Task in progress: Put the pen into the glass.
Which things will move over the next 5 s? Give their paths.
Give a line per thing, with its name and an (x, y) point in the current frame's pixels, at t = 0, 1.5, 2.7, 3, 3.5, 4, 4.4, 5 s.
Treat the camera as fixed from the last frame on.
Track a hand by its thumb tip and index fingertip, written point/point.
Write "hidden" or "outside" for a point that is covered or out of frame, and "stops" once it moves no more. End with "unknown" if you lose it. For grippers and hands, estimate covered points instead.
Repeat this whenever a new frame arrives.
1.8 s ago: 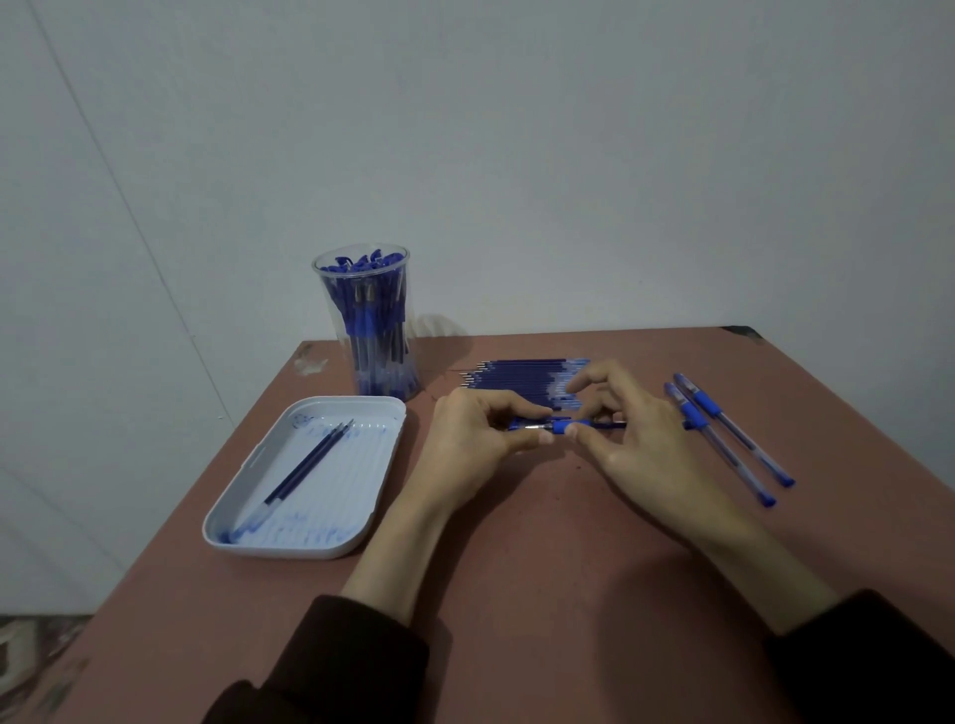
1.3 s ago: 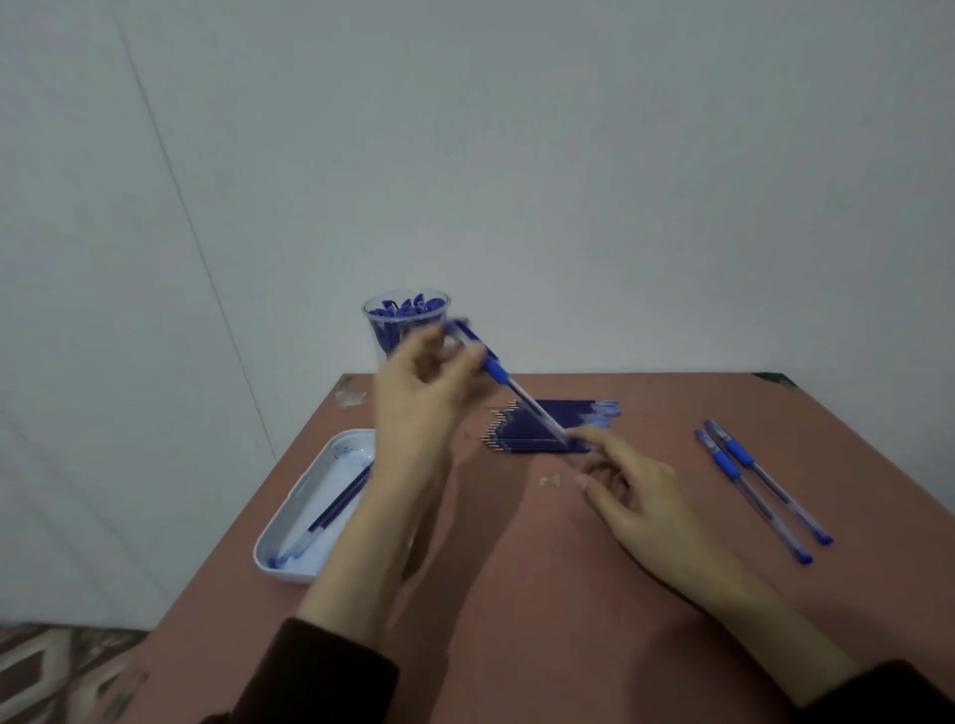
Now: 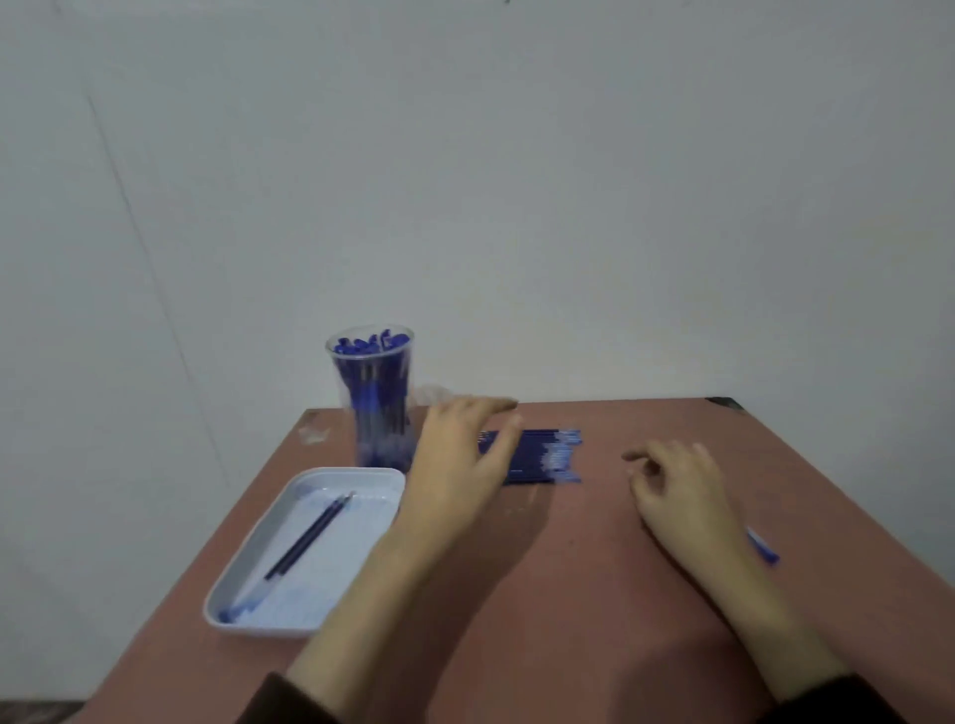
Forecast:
blue gel pen: hidden (625, 505) (576, 500) (583, 489) (597, 498) (606, 498) (634, 488) (632, 494)
clear pen cap with blue clip: hidden (554, 481) (576, 554) stops
small metal pen tip cone: hidden hidden (526, 453) (539, 446) (535, 479) (513, 491) (522, 510) (536, 540)
left hand: (519, 415)/(519, 408) (543, 481)/(552, 466) (536, 464)/(546, 456) (527, 449)/(529, 426) (538, 461)/(539, 477) (506, 459)/(502, 510) (539, 508)/(533, 500) (552, 533)/(548, 510)
right hand: (636, 470)/(624, 459) (554, 485)/(544, 466) (548, 476)/(530, 475) (557, 468)/(549, 464) (558, 496)/(545, 475) (566, 502)/(556, 489) (589, 471)/(586, 455) (584, 480)/(579, 463)

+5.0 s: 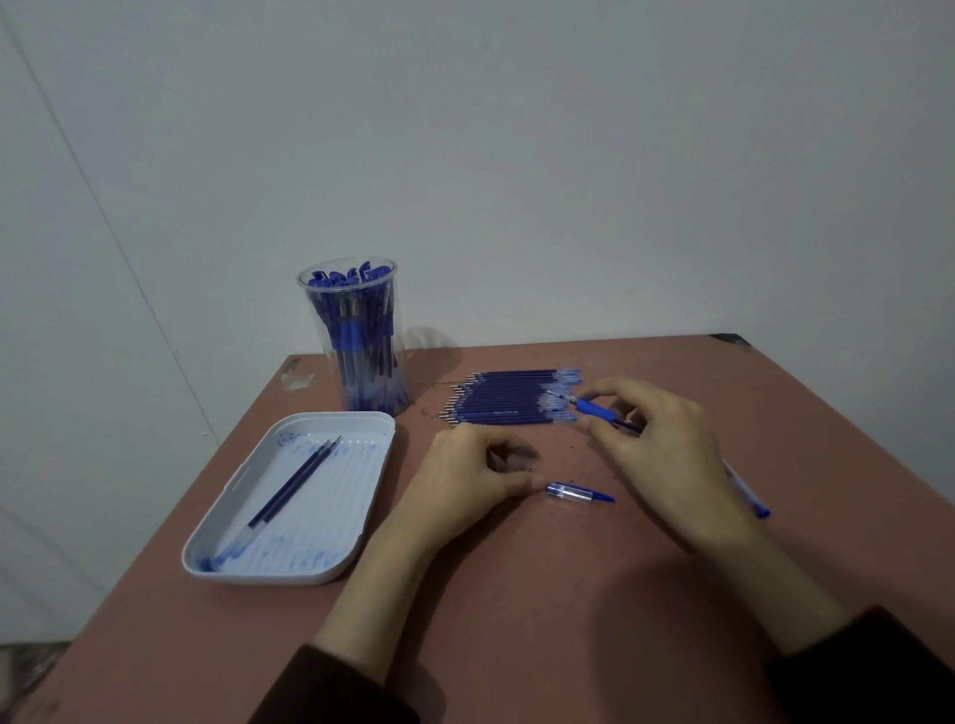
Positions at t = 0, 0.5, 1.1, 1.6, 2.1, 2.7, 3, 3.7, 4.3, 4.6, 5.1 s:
blue gel pen: (639, 428) (640, 423) (660, 420) (646, 426) (611, 443) (603, 444) (606, 438) (609, 440) stops
blue ink refill: hidden (518, 420) (504, 434) stops
blue ink refill: (284, 499) (284, 499) (284, 499) (284, 499) (284, 499) (303, 441) (458, 396) (467, 387) (472, 394) (474, 395) (479, 399)
left hand: (549, 472)/(544, 450) (508, 407)/(511, 396) (475, 423)/(491, 416) (510, 413)/(504, 392) (433, 408)/(439, 395) (300, 429)/(300, 443) (439, 375)/(441, 356) (460, 377)/(456, 372) (464, 382)/(459, 379) (467, 384)/(462, 383) (469, 387)/(464, 386)
right hand: (583, 418)/(578, 400) (589, 430)/(571, 417) (605, 417)/(594, 410) (596, 426)/(581, 415) (563, 442)/(549, 430) (558, 446)/(544, 432) (557, 431)/(548, 417) (562, 436)/(548, 419) (562, 435)/(556, 419) stops

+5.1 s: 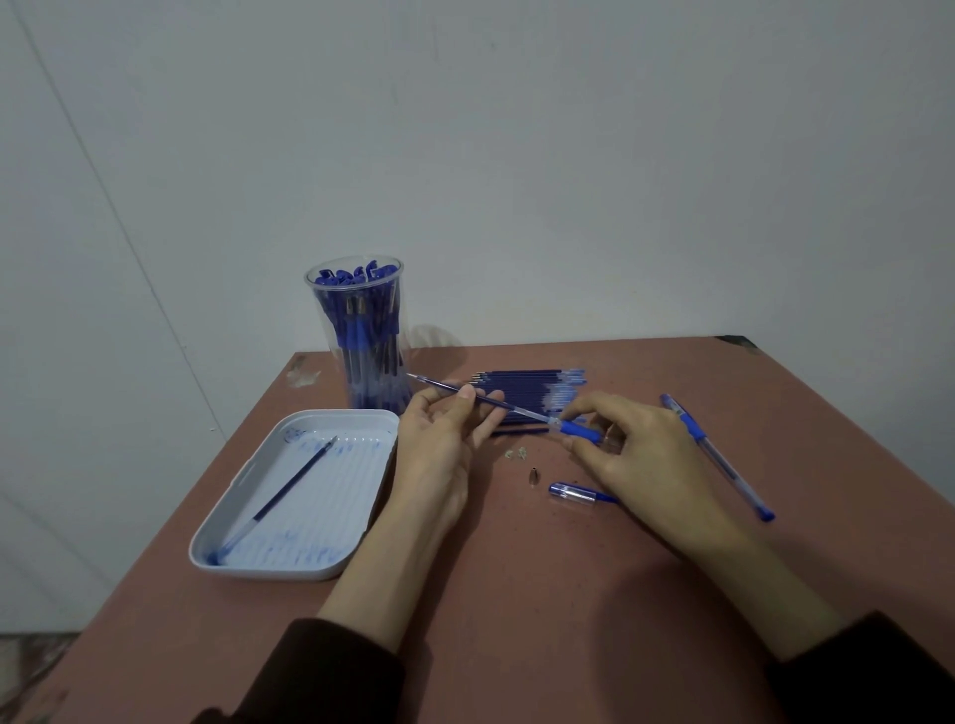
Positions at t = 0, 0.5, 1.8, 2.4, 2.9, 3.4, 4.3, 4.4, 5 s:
blue gel pen: (619, 443) (614, 441) (609, 440) (609, 422) (599, 462) (603, 469) (630, 430) (628, 433) (611, 440)
clear pen cap with blue clip: (579, 493) (579, 493) (579, 493) (579, 493) (579, 493) (579, 493) (520, 422) (534, 429) (536, 441)
small metal pen tip cone: (534, 476) (534, 476) (542, 407) (551, 379) (553, 408) (553, 410) (559, 423) (556, 427) hidden
blue ink refill: (483, 399) (537, 405) hidden hidden hidden hidden hidden hidden hidden
left hand: (473, 386)/(469, 385) (536, 413)/(540, 390) (544, 408)/(532, 370) (541, 406)/(551, 393) (559, 397)/(581, 384) (550, 398)/(559, 395) (538, 433)/(534, 414) (548, 442)/(544, 424) (558, 452)/(554, 433)
right hand: (568, 438)/(562, 424) (560, 424)/(554, 414) (554, 416)/(545, 424) (566, 399)/(551, 406) (564, 409)/(565, 454) (561, 421)/(534, 438) (588, 432)/(571, 421) (582, 439)/(565, 427) (566, 441)/(552, 410)

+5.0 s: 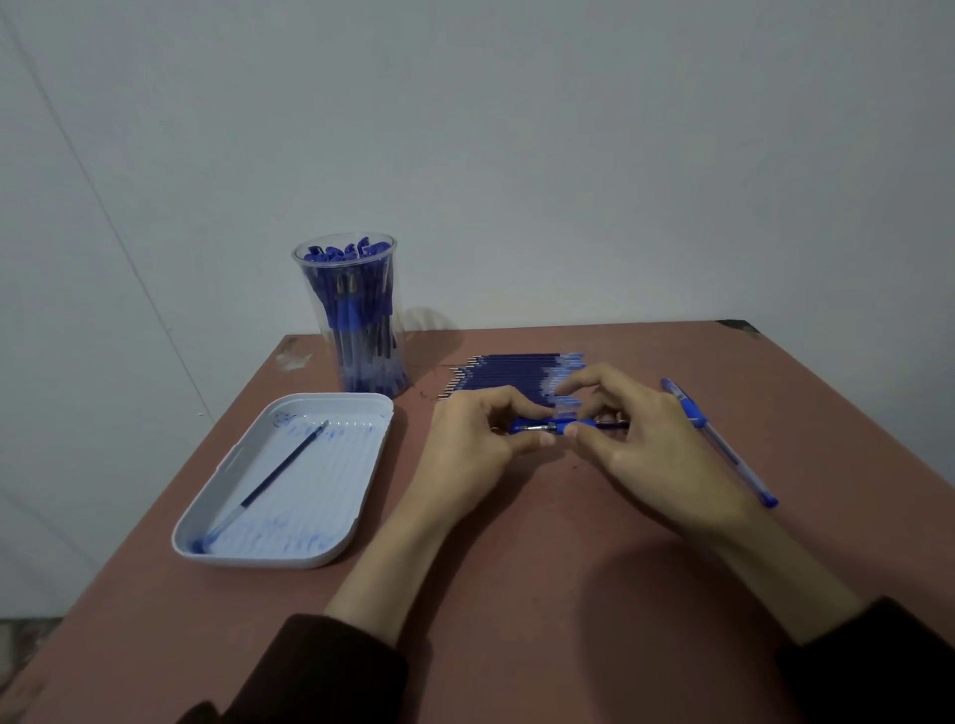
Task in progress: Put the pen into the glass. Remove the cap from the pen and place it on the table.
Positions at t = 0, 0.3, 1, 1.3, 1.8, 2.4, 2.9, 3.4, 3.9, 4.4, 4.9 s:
blue gel pen: (612, 424) (586, 406) (308, 145) (335, 210) (361, 297) hidden hidden hidden hidden hidden hidden
blue gel pen: (719, 442) (719, 442) (719, 442) (719, 442) (719, 442) (708, 417) (631, 432) (653, 430) (613, 423) (598, 429) (597, 415)
clear pen cap with blue clip: (534, 425) (526, 376) (266, 58) (309, 138) hidden hidden hidden hidden hidden hidden hidden
clear pen cap with blue clip: (675, 393) (675, 393) (675, 393) (675, 393) (675, 393) (678, 392) (555, 405) (533, 411) (569, 488) stops
small metal pen tip cone: hidden hidden hidden hidden hidden hidden hidden (580, 398) (545, 380) (540, 380) (535, 380)
left hand: (557, 437)/(553, 418) (544, 398)/(538, 357) (275, 85)/(271, 50) (313, 157)/(307, 114) (360, 206)/(358, 247) (537, 390)/(547, 372) (538, 397)/(556, 383) (526, 400)/(531, 403) (549, 400)/(564, 386) (538, 380)/(534, 400) (535, 387)/(524, 351)
right hand: (566, 426)/(552, 393) (557, 394)/(549, 370) (541, 426)/(527, 405) (540, 428)/(526, 395) (545, 425)/(526, 408) (683, 397)/(701, 409) (556, 413)/(554, 406) (573, 421)/(581, 392) (564, 400)/(555, 405) (533, 417)/(526, 410) (548, 404)/(546, 389)

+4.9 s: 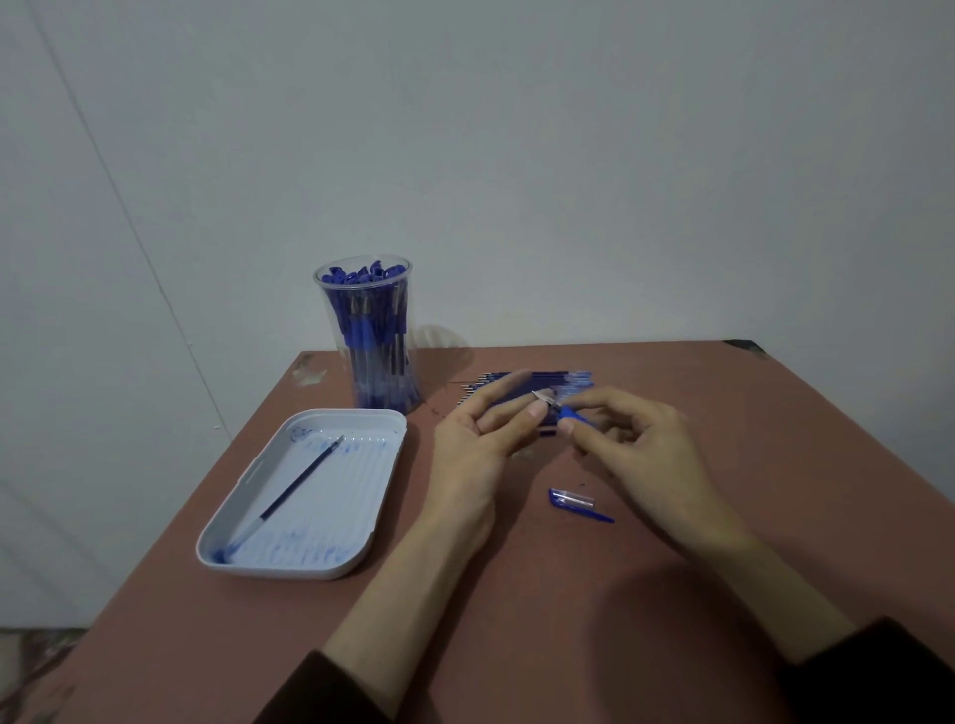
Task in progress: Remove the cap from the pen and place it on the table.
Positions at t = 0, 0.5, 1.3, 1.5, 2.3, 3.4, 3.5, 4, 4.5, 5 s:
blue gel pen: (606, 434) (629, 437) (635, 439) (637, 430) (686, 424) (662, 435) (660, 435) (621, 450) (624, 448) (634, 435)
small metal pen tip cone: (545, 399) (545, 430) (546, 478) stops
blue ink refill: hidden (596, 420) (584, 424) (558, 423) (533, 423) (533, 425) (533, 425) (512, 429) (512, 429) hidden
blue ink refill: (282, 497) (282, 497) (282, 497) (282, 497) (282, 497) (282, 497) (282, 497) (311, 457) (347, 407) (475, 384)
left hand: (545, 406)/(534, 371) (509, 384)/(510, 388) (556, 425)/(549, 403) (534, 417)/(538, 415) (500, 412)/(509, 397) (526, 418)/(520, 398) (526, 421)/(519, 400) (345, 423)/(359, 404) (351, 382)/(364, 363) (453, 374)/(455, 371)
right hand: (558, 422)/(556, 408) (574, 428)/(575, 413) (571, 433)/(571, 414) (580, 436)/(572, 416) (625, 420)/(616, 413) (603, 425)/(594, 420) (600, 427)/(591, 421) (570, 440)/(562, 426) (568, 439)/(561, 425) (575, 425)/(567, 414)

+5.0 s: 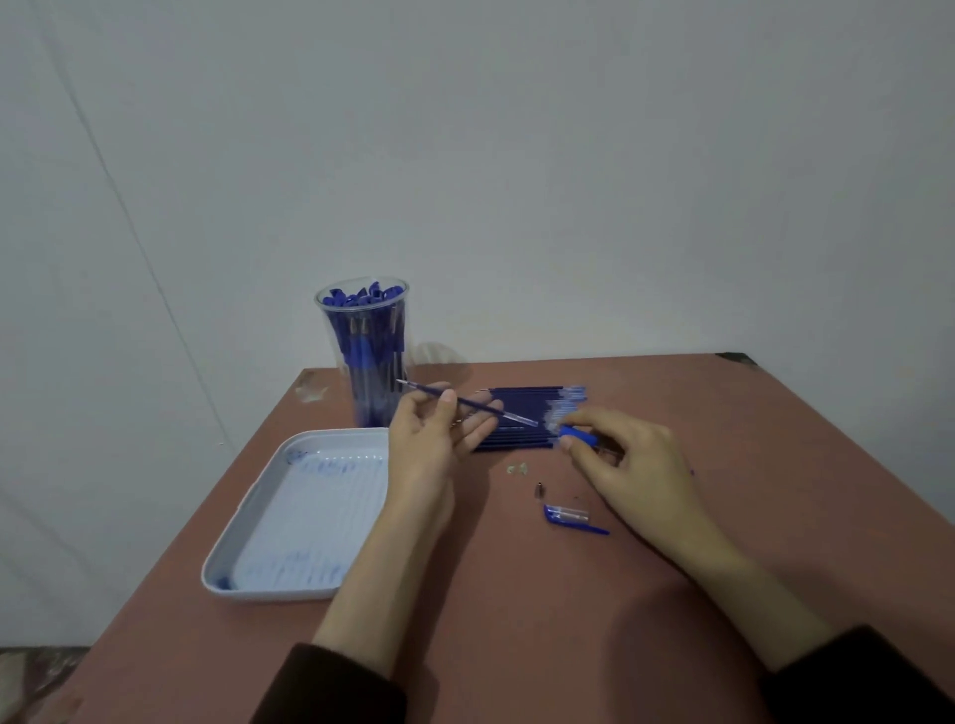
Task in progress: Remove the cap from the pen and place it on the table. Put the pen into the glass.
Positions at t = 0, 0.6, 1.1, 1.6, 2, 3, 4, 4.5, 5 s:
blue gel pen: (619, 449) (619, 453) (626, 441) (616, 446) (616, 451) (597, 457) (631, 431) (606, 453) (603, 455)
clear pen cap with blue clip: (571, 518) (571, 518) (571, 518) (571, 518) (571, 518) (571, 518) (549, 484) (534, 453) (532, 457)
small metal pen tip cone: (540, 491) (540, 491) (545, 491) (543, 460) (542, 433) hidden (572, 398) hidden hidden
blue ink refill: (467, 402) (480, 407) (574, 376) hidden hidden hidden hidden hidden hidden
left hand: (449, 391)/(449, 388) (465, 393)/(466, 391) (554, 487)/(561, 466) (523, 418)/(520, 397) (542, 430)/(535, 399) (560, 406)/(554, 400) (568, 488)/(568, 478) (549, 457)/(550, 446) (548, 460)/(552, 448)
right hand: (567, 440)/(558, 429) (562, 447)/(556, 431) (589, 404)/(582, 398) (564, 432)/(557, 422) (559, 444)/(550, 429) (564, 413)/(554, 443) (592, 420)/(580, 407) (573, 460)/(552, 446) (564, 456)/(550, 449)

